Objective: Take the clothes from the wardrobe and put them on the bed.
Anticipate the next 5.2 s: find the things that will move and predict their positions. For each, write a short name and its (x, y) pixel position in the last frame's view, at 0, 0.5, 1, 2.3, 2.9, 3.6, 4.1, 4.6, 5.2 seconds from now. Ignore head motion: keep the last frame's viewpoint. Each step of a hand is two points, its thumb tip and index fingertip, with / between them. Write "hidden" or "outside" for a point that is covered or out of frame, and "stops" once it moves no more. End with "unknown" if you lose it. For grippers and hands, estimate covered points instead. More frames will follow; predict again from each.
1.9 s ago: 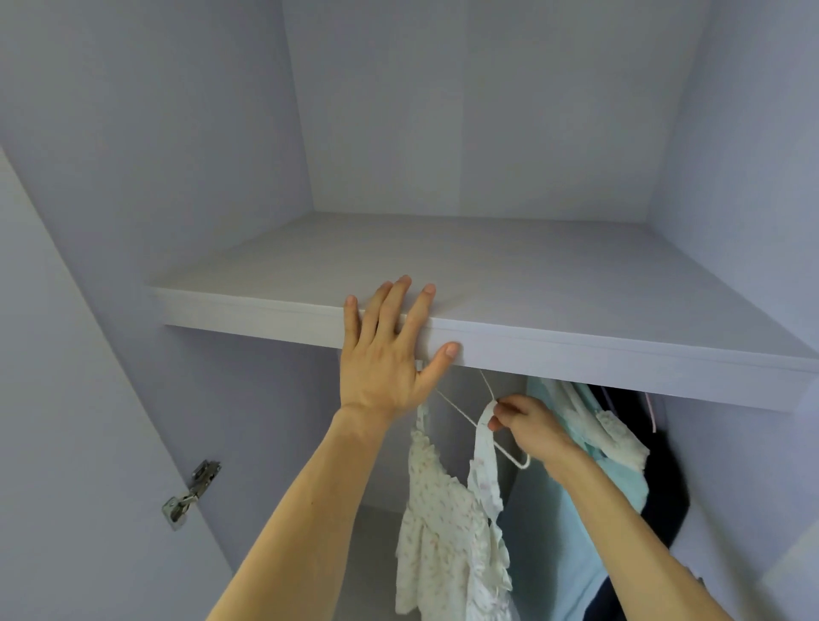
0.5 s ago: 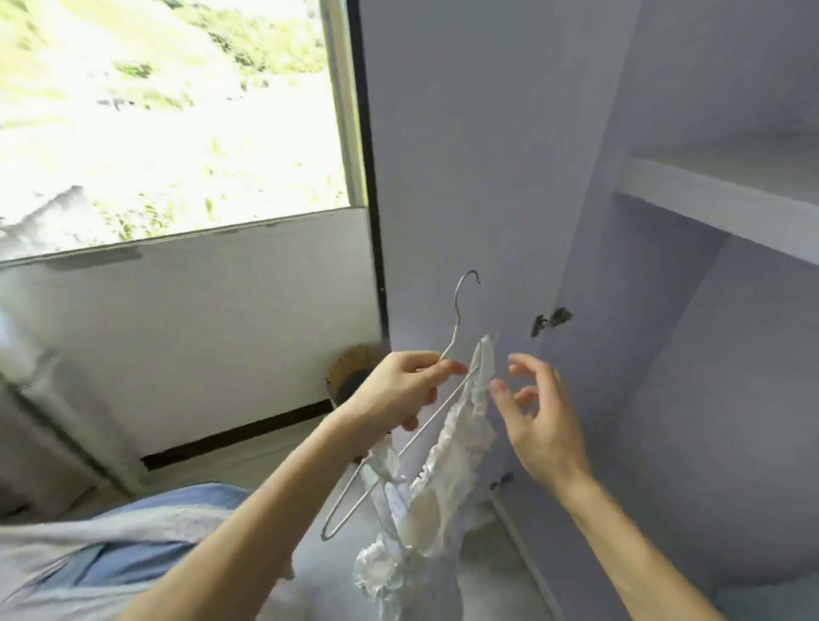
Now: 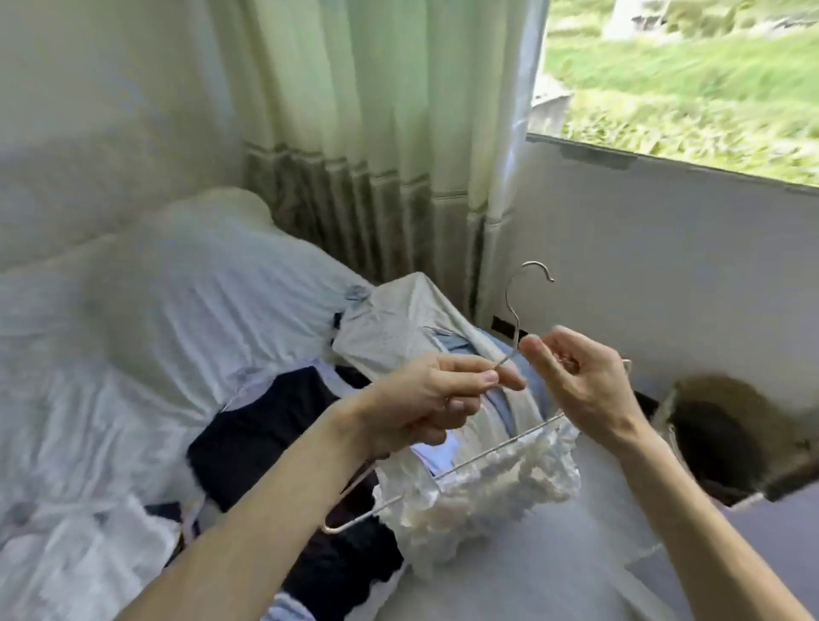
white floral ruffled dress on a hanger: (480, 502) outside outside outside outside outside stops
left hand: (496, 380)/(520, 390) (109, 594)/(160, 560) outside outside outside (278, 420)/(289, 403) (634, 421)/(650, 402) outside unknown
right hand: (525, 338)/(551, 373) (189, 495)/(249, 490) outside outside/(33, 620) (39, 610)/(46, 585) (356, 417)/(357, 404) (810, 529)/(813, 499) outside unknown

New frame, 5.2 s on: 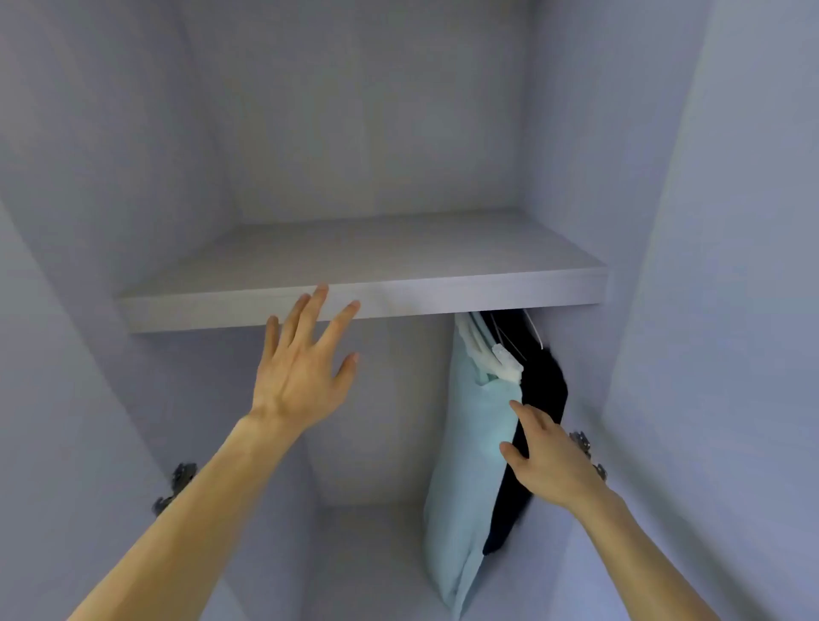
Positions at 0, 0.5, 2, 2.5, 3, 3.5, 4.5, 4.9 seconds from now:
light blue dress on a purple hanger: (470, 461) (446, 436) (423, 485) (341, 526) outside hidden hidden hidden
left hand: (351, 359)/(349, 305) (384, 306)/(366, 263) (369, 374)/(365, 339) (309, 493)/(319, 500) unknown
right hand: (504, 442)/(514, 398) (489, 379)/(506, 355) (423, 454)/(417, 441) (303, 597)/(300, 572) outside unknown

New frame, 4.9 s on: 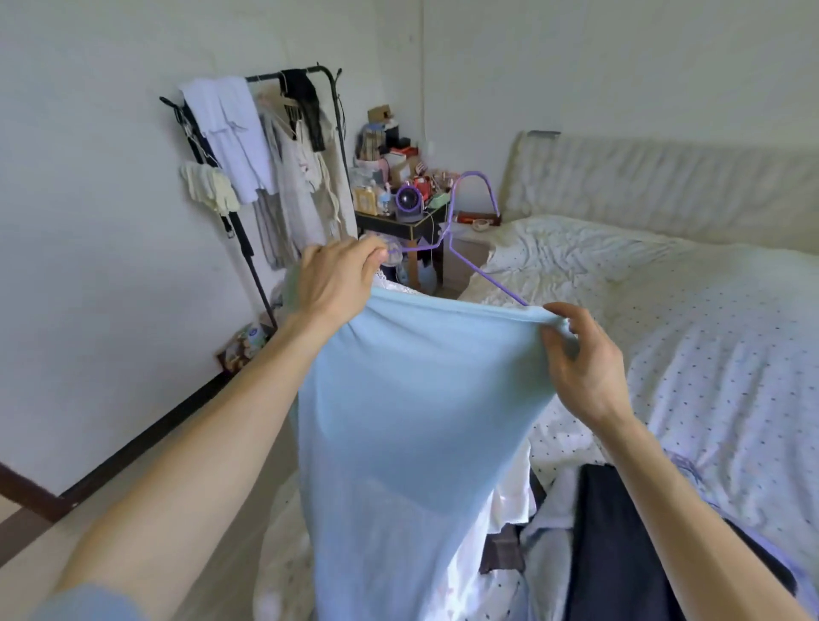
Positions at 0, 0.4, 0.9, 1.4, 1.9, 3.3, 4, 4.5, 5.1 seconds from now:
light blue dress on a purple hanger: (403, 448) (406, 424) (431, 418) (412, 453) stops
left hand: (376, 247)/(377, 254) (410, 334)/(409, 341) (436, 354)/(440, 351) (419, 462)/(421, 452) (474, 489)/(475, 491) unknown
right hand: (550, 326)/(546, 308) (509, 394)/(509, 387) (496, 407)/(515, 396) (454, 477)/(465, 464) (593, 580)/(583, 572) unknown

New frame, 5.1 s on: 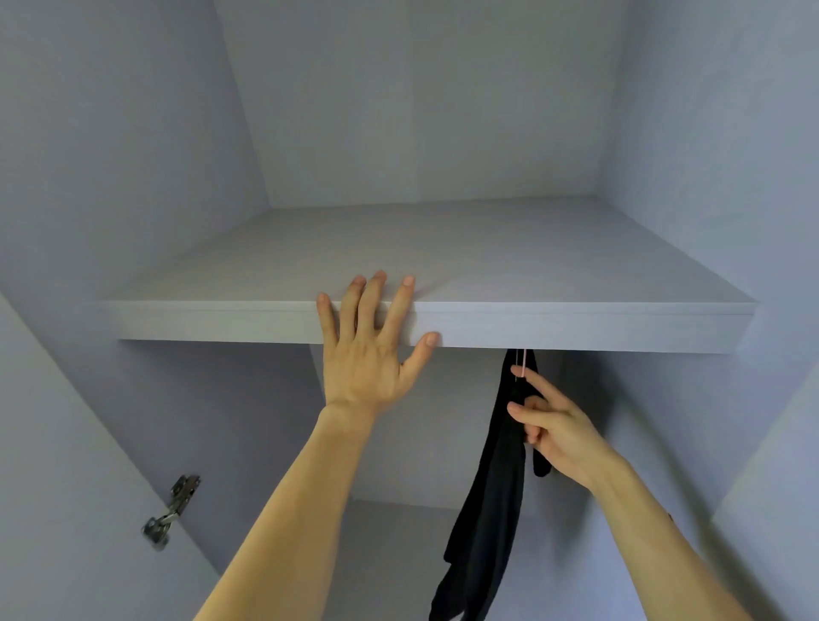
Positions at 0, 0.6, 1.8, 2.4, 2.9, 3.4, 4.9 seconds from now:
black long-sleeved top on a pink hanger: (495, 493) (471, 544) hidden hidden hidden hidden hidden
left hand: (428, 330)/(401, 276) (399, 397)/(382, 350) unknown
right hand: (509, 413)/(509, 371) (447, 551)/(440, 492) unknown

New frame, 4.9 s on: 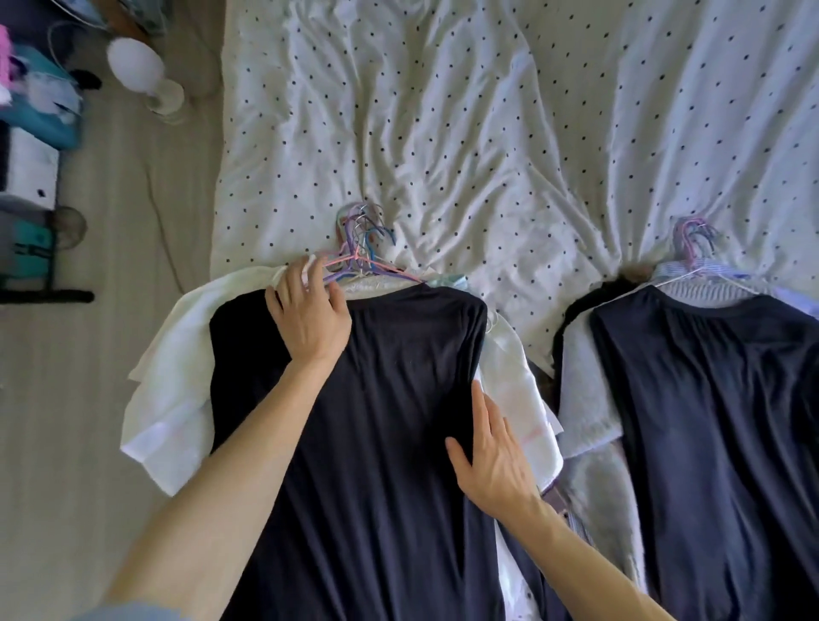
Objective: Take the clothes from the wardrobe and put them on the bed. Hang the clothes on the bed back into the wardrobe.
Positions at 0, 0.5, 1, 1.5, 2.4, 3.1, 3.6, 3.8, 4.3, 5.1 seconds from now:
black long-sleeved top on a pink hanger: (377, 461) (421, 529) (421, 529) (421, 529) hidden hidden hidden hidden hidden hidden
left hand: (331, 289)/(322, 265) (404, 468)/(385, 422) outside outside outside outside outside unknown
right hand: (450, 441)/(479, 381) (508, 521)/(501, 481) outside outside outside outside outside outside unknown

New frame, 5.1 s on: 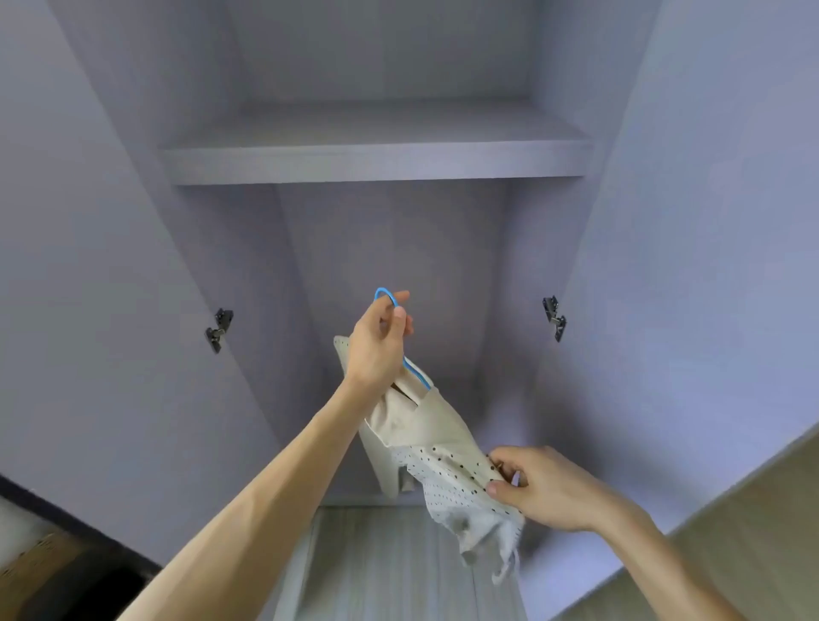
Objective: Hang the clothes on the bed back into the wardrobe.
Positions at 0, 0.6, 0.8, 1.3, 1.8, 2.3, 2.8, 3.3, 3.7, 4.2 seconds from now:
cream polka-dot shirt on a blue hanger: (442, 474) (451, 454) (471, 398) (493, 288) (491, 288) (503, 309) (513, 309) (510, 301) (510, 301) hidden
left hand: (395, 311)/(412, 312) (428, 288)/(439, 269) (414, 224)/(414, 184) (426, 182)/(434, 141) (421, 178)/(429, 141) (421, 178)/(429, 139) (421, 181)/(427, 143) (408, 237)/(411, 195) (274, 466)/(257, 438) outside
right hand: (488, 486)/(496, 487) (468, 419)/(466, 417) (485, 353)/(484, 360) (503, 248)/(504, 254) (516, 254)/(513, 257) (521, 283)/(524, 245) (530, 290)/(534, 261) (480, 276)/(476, 258) (350, 382)/(336, 369) outside

